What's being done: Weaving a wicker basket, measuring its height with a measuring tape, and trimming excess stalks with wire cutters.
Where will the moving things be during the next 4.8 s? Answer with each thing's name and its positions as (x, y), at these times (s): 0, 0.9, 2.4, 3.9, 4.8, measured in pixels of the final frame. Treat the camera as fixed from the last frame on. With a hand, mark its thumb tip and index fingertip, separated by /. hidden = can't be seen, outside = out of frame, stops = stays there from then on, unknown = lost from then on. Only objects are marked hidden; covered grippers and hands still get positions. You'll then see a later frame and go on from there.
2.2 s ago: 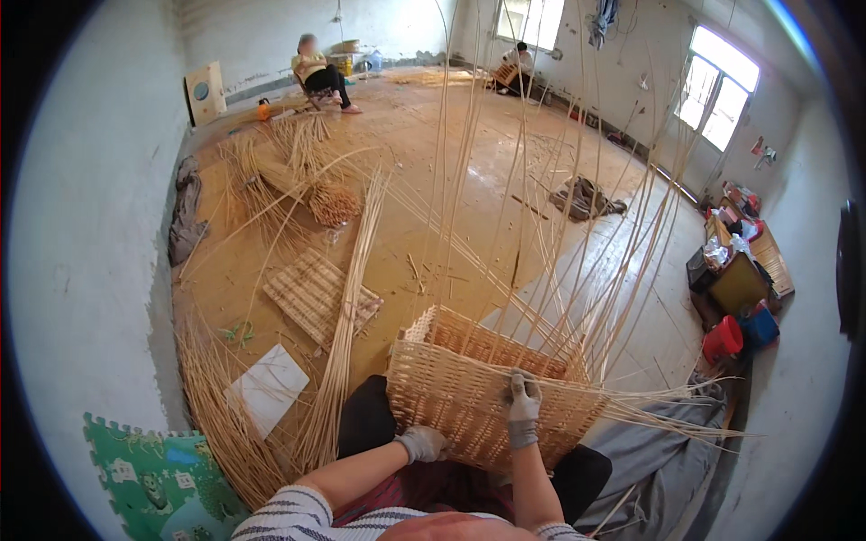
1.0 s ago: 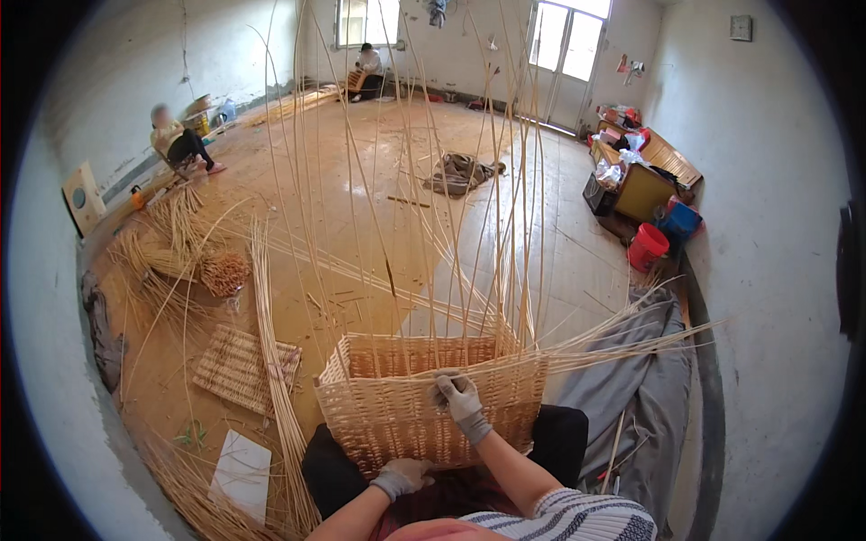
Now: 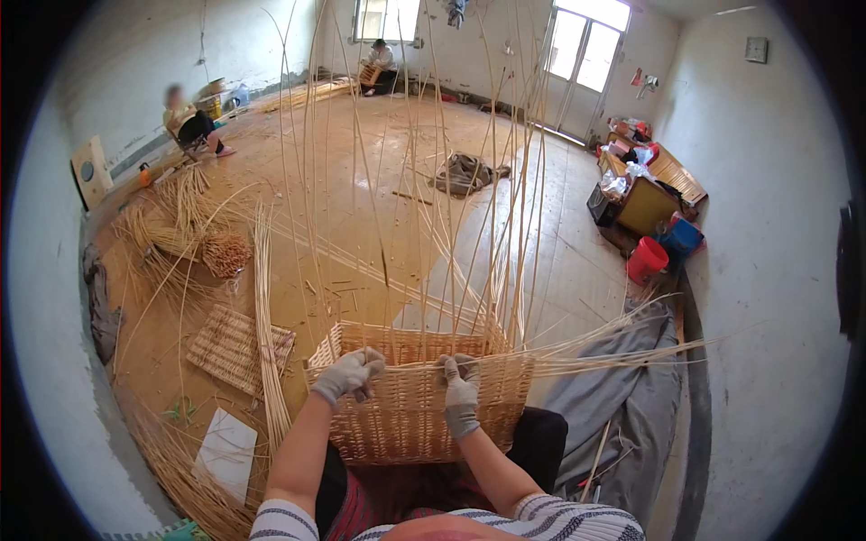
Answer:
wicker basket: (417, 392) (420, 397) (410, 358) (414, 301) (418, 327)
left hand: (384, 364)/(380, 361) (436, 355)/(432, 360) (357, 383)/(364, 347) (212, 418)/(206, 406) (369, 445)/(374, 429)
right hand: (449, 361)/(454, 357) (470, 330)/(482, 306) (460, 457)/(457, 454) outside outside

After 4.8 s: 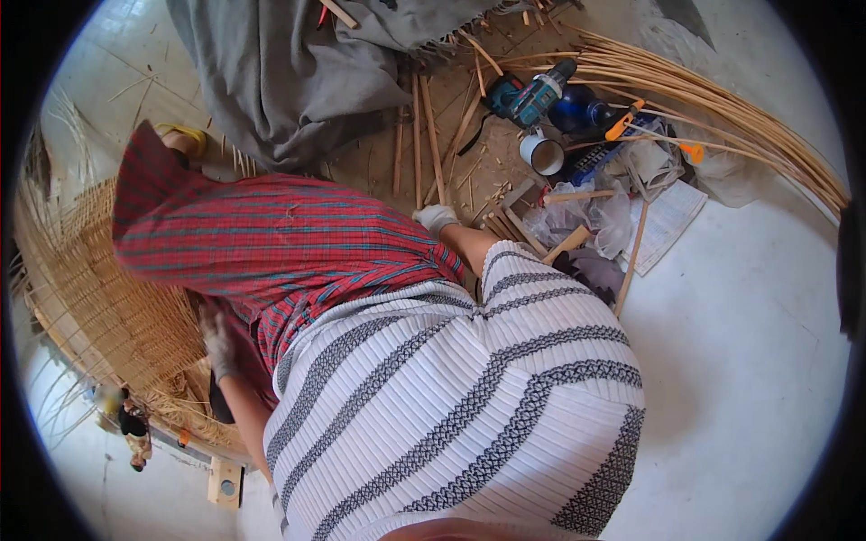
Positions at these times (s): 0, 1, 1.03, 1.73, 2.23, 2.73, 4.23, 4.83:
wicker basket: (115, 291) (152, 264) (152, 264) (157, 263) (142, 269) (142, 276) (128, 321) (124, 307)
blue measuring tape: hidden (260, 275) (264, 265) (237, 253) (218, 245) (208, 318) (227, 313) (236, 360)
left hand: (220, 320)/(208, 307) (288, 247)/(292, 243) (284, 246)/(290, 244) (221, 285)/(228, 272) (208, 296)/(213, 284) (212, 305)/(211, 290) (192, 322)/(190, 288) (206, 356)/(199, 291)
right hand: (422, 225)/(420, 223) (243, 267)/(241, 261) (255, 263)/(253, 256) (268, 226)/(271, 215) (203, 253)/(219, 239) (205, 325)/(203, 319) (239, 319)/(227, 293) (216, 331)/(211, 318)

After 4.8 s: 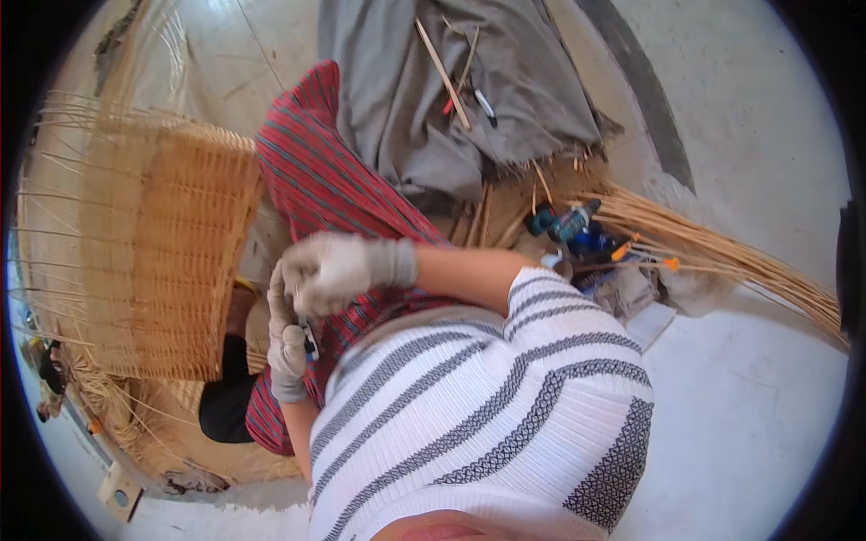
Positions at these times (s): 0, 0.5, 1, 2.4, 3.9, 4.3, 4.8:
blue measuring tape: (309, 345) (259, 327) (251, 340) (226, 348) (309, 334) (337, 333) (328, 309)
thick wooden stick: (442, 73) (442, 73) (442, 73) (320, 125) (399, 38) (371, 59) (65, 179)
left hand: (287, 325)/(286, 267) (225, 308)/(238, 302) (218, 337)/(225, 328) (197, 341)/(203, 331) (275, 319)/(290, 304) (315, 303)/(336, 298) (304, 289)/(327, 280)
right hand: (303, 309)/(303, 294) (455, 120)/(464, 105) (448, 111)/(454, 97) (361, 154)/(366, 150) (351, 117)/(345, 109) (355, 152)/(345, 136) (266, 92)/(247, 82)

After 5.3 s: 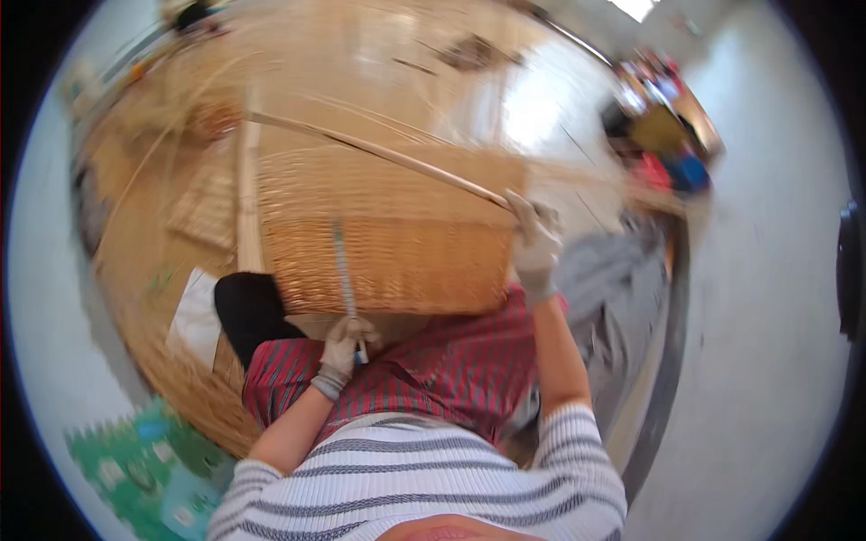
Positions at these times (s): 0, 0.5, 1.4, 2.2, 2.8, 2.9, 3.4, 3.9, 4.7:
blue measuring tape: (360, 352) (403, 374) (435, 392) (378, 332) (354, 295) (374, 270) (427, 324) (420, 326) (418, 328)
red-handled cutters: (557, 379) (557, 379) hidden (551, 401) (558, 314) (560, 308) (564, 336) (563, 305) (567, 305)
white marker with black cap: (561, 399) (561, 399) hidden hidden (537, 329) (535, 325) (538, 315) (541, 306) (546, 305)
thick wooden stick: (386, 156) (597, 385) (577, 334) stops
left hand: (358, 326)/(365, 328) (417, 346)/(415, 359) (451, 369)/(453, 381) (375, 302)/(383, 308) (343, 254)/(358, 262) (369, 228)/(384, 238) (418, 286)/(430, 298) (414, 291)/(426, 303) (416, 295)/(426, 305)
right hand: (522, 222)/(511, 192) (520, 401)/(524, 400) (537, 370)/(539, 370) (558, 393)/(552, 396) (534, 324)/(535, 315) (526, 324)/(529, 315) (540, 332)/(540, 324) (536, 304)/(543, 290) (542, 306)/(542, 291)

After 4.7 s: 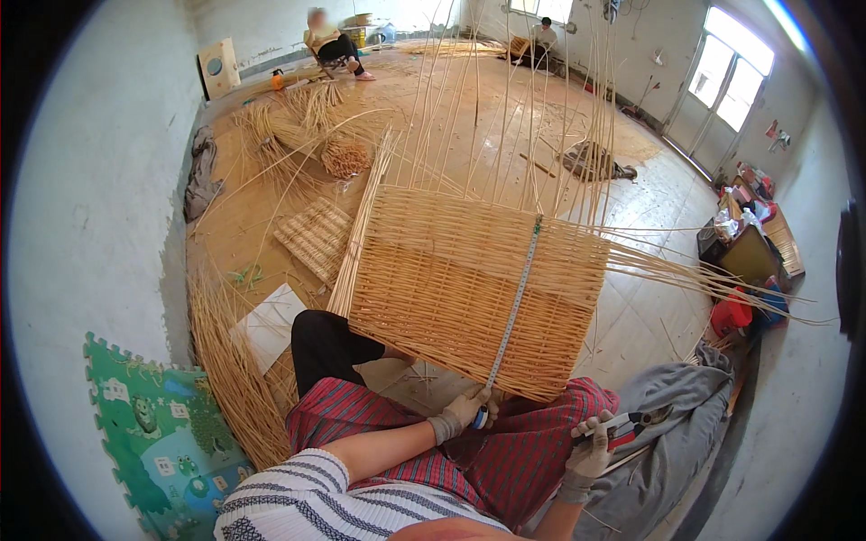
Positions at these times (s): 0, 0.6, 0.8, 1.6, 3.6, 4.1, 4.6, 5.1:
blue measuring tape: (480, 417) (481, 414) (485, 415) (489, 423) (435, 444) (456, 423) (491, 421) (494, 432)
red-handled cutters: (625, 429) (630, 429) (630, 429) (624, 428) (620, 408) stops
white marker with black cap: (606, 426) (602, 427) (602, 427) (598, 425) (599, 414) (590, 416) stops
left hand: (490, 387)/(495, 398) (489, 387)/(494, 393) (493, 385)/(498, 392) (500, 391)/(505, 400) (453, 418)/(462, 426) (472, 395)/(479, 405) (508, 388)/(515, 397) (508, 404)/(515, 412)
right hand: (602, 426)/(607, 412) (605, 426)/(606, 411) (606, 427)/(605, 410) (598, 427)/(600, 413) (602, 408)/(602, 400) (591, 417)/(587, 405) (585, 416)/(586, 403) (592, 416)/(590, 402)

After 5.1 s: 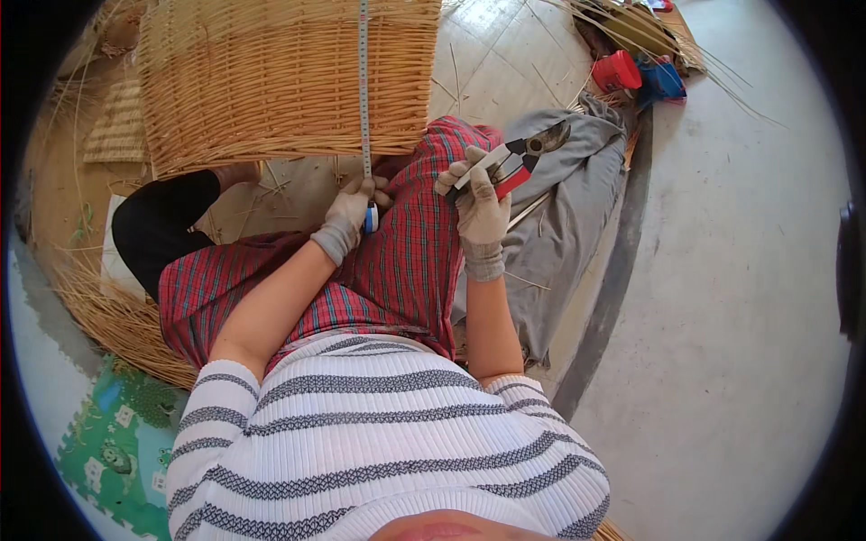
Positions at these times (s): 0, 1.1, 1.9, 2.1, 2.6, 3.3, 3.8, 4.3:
wicker basket: (287, 74) (289, 70) (322, 57) (320, 55) (321, 56) (300, 81) (293, 59) (301, 61)
blue measuring tape: (369, 218) (383, 205) (414, 190) (416, 191) (415, 196) (384, 200) (365, 202) (367, 204)
red-handled cutters: (520, 160) outside outside outside outside outside outside outside
left hand: (372, 179)/(384, 186) (389, 176)/(396, 171) (403, 155)/(419, 157) (405, 156)/(420, 157) (410, 162)/(421, 167) (382, 160)/(394, 170) (361, 161)/(376, 170) (366, 161)/(380, 171)
right hand: (479, 171)/(470, 153) outside outside outside outside outside outside outside

